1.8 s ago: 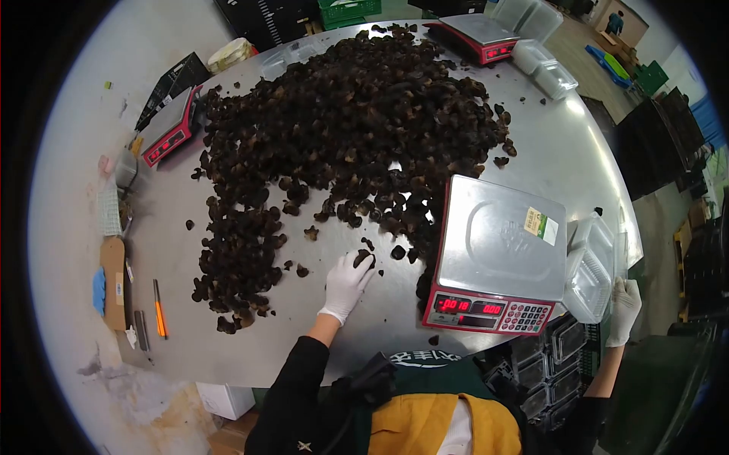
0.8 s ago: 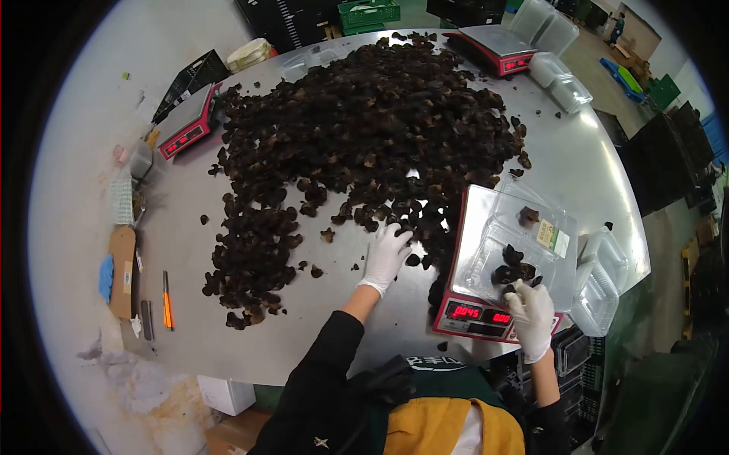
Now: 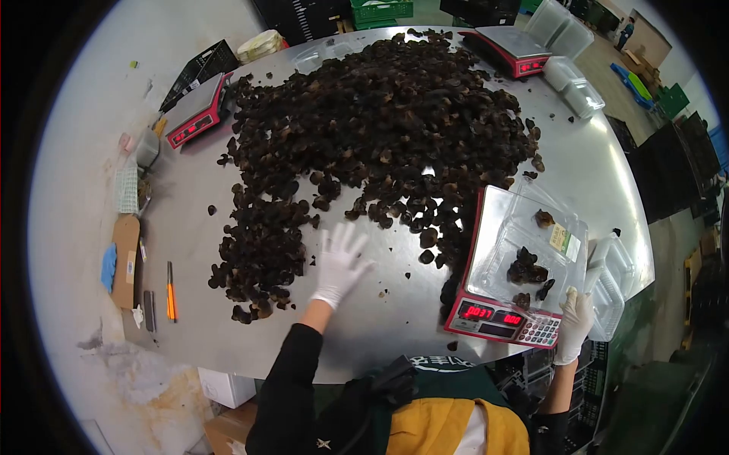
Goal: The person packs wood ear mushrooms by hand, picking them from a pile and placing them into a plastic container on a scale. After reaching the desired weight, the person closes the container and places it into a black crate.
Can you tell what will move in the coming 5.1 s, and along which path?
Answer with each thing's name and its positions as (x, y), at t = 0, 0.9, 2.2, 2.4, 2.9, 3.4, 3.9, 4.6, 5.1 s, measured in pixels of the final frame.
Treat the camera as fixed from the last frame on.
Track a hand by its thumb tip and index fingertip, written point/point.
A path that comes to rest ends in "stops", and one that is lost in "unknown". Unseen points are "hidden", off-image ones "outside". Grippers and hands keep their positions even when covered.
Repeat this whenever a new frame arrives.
left hand: (361, 255)/(358, 238) (319, 148)/(312, 130) (385, 257)/(384, 231) (380, 275)/(379, 263) (317, 261)/(314, 241) (427, 284)/(433, 265) (393, 304)/(394, 285) (400, 291)/(394, 262) (399, 294)/(412, 282)
right hand: (571, 293)/(568, 293) (576, 294)/(572, 301) (549, 302)/(553, 299) (553, 300)/(554, 297) (557, 302)/(556, 300) (554, 304)/(553, 302) (559, 301)/(557, 299) (557, 308)/(555, 305) (548, 302)/(543, 300)

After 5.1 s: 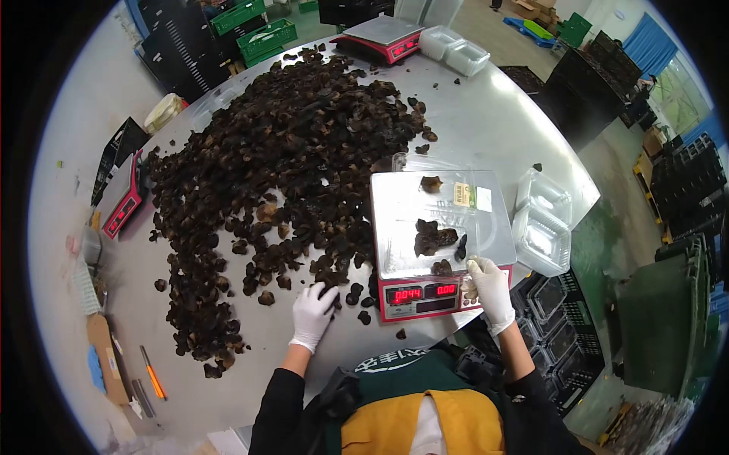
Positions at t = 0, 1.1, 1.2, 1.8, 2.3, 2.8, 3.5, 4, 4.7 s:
clear plastic clamshell container: (433, 222) (415, 215) (415, 215) (415, 215) (421, 215) stops
left hand: (329, 304)/(334, 289) (349, 244)/(342, 218) (349, 265)/(347, 236) (326, 247)/(322, 232) (398, 252)/(402, 227) (311, 259)/(311, 249) (337, 274)/(334, 252) (318, 284)/(316, 278) (391, 198)/(402, 190)
right hand: (470, 260)/(468, 260) (426, 174)/(433, 167) (412, 175)/(418, 169) (394, 245)/(402, 244) (482, 228)/(479, 233) (494, 252)/(491, 255) (486, 259)/(482, 261) (481, 262)/(479, 264) (468, 269)/(464, 275)

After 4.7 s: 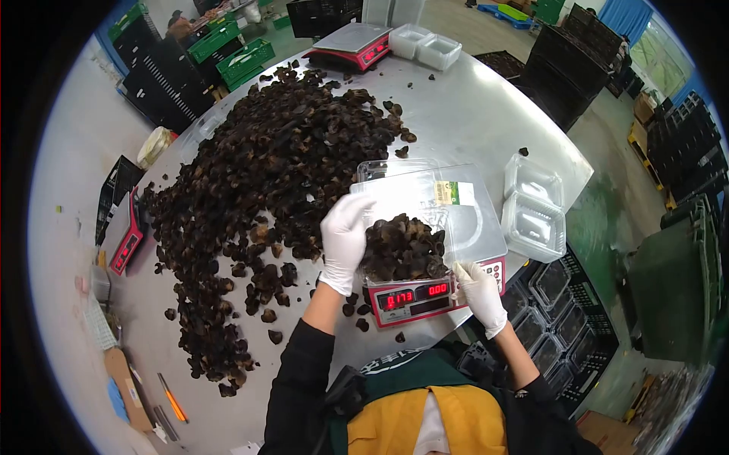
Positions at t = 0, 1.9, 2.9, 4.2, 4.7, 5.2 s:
clear plastic clamshell container: (401, 225) (537, 306) hidden hidden hidden hidden
clear plastic clamshell container: (533, 207) (533, 207) (528, 202) (415, 220) (402, 221) (406, 219)
handful of wood ear mushrooms: hidden hidden hidden (336, 256) (411, 241) (403, 244)
left hand: (364, 208)/(374, 199) (348, 265)/(351, 258) (297, 220)/(287, 197) (332, 253)/(333, 244) (406, 254)/(421, 230) (311, 278)/(293, 256)
right hand: (454, 267)/(452, 273) (553, 298)/(537, 301) (528, 244)/(538, 241) (417, 283)/(418, 280) (400, 284)/(410, 282) (458, 237)/(466, 228)

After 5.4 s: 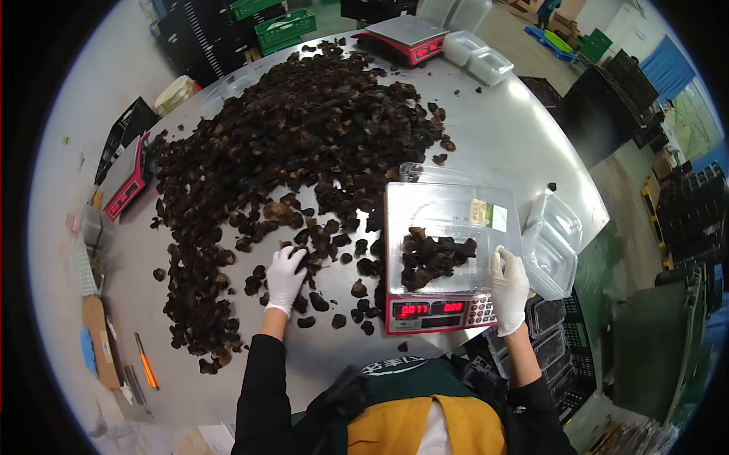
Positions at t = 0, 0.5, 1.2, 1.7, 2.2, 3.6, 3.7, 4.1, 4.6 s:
clear plastic clamshell container: (440, 233) (438, 230) (441, 228) (439, 231) (429, 231) (428, 224) (427, 222) (428, 230) (418, 251)
left hand: (303, 267)/(302, 250) (453, 267)/(463, 249) (328, 235)/(325, 224) (332, 258)/(324, 236) (384, 236)/(384, 223) (468, 274)/(469, 258) (475, 265)/(476, 244) (402, 185)/(400, 164) (391, 285)/(388, 258)
right hand: (493, 259)/(501, 251) (482, 264)/(486, 254) (496, 265)/(493, 260) (498, 265)/(495, 261) (502, 276)/(499, 271) (491, 283)/(484, 282) (484, 287)/(481, 283) (487, 276)/(471, 288) (480, 279)/(470, 285)

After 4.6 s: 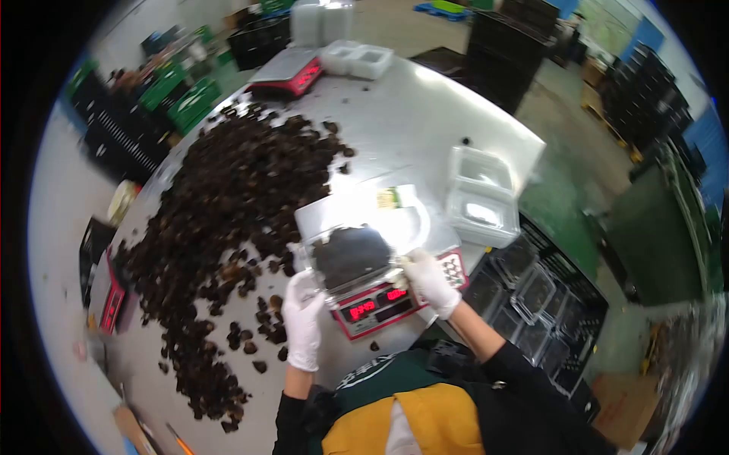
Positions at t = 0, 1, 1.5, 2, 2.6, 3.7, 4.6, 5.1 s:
clear plastic clamshell container: (351, 257) (507, 327) hidden hidden hidden hidden hidden hidden
clear plastic clamshell container: (483, 197) (483, 197) (478, 191) (482, 196) (486, 196) (487, 197) (385, 224) (394, 221)
handful of wood ear mushrooms: hidden hidden hidden hidden hidden (299, 335) (299, 338) (297, 317)
left hand: (321, 296)/(309, 274) (335, 293)/(341, 285) (323, 306)/(323, 296) (255, 332)/(246, 327) (300, 310)/(295, 297) (218, 343)/(216, 344) (310, 355)/(292, 337) (314, 331)/(299, 307)
right hand: (399, 258)/(393, 267) (520, 320)/(515, 327) (479, 216)/(487, 207) (486, 224)/(492, 223) (486, 228)/(487, 229) (493, 218)/(500, 215) (386, 291)/(388, 279) (427, 239)/(440, 230)

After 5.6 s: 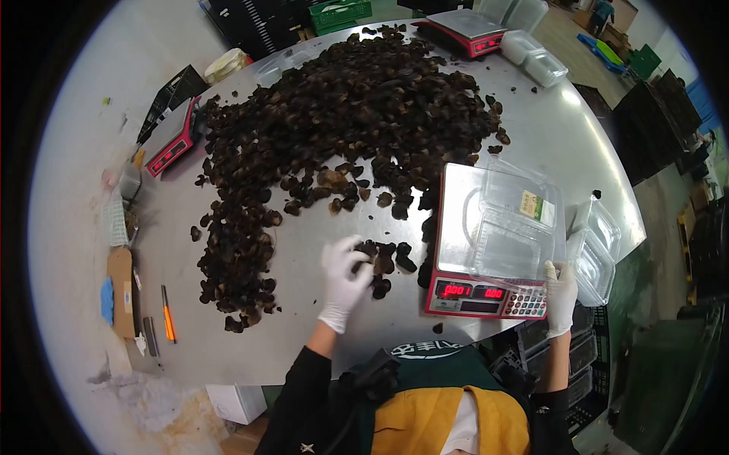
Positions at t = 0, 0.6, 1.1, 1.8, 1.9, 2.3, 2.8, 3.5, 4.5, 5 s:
clear plastic clamshell container: (514, 226) (511, 224) (506, 217) (490, 219) stops
handful of wood ear mushrooms: (379, 262) (401, 263) (450, 217) (488, 249) stops
left hand: (367, 267)/(364, 261) (420, 279)/(413, 251) (465, 227)/(463, 216) (362, 186)/(363, 185) (355, 185)/(356, 184) (362, 114)/(354, 97) (395, 194)/(388, 174) (423, 195)/(427, 186) (246, 255)/(234, 237) (307, 211)/(307, 203)
right hand: (546, 264)/(552, 267) (539, 264)/(543, 267) (533, 261)/(527, 266) (530, 259)/(524, 262) (530, 260)/(523, 262) (533, 260)/(525, 263) (531, 258)/(523, 261) (528, 269)/(525, 267) (532, 270)/(527, 273) (535, 275)/(530, 278)

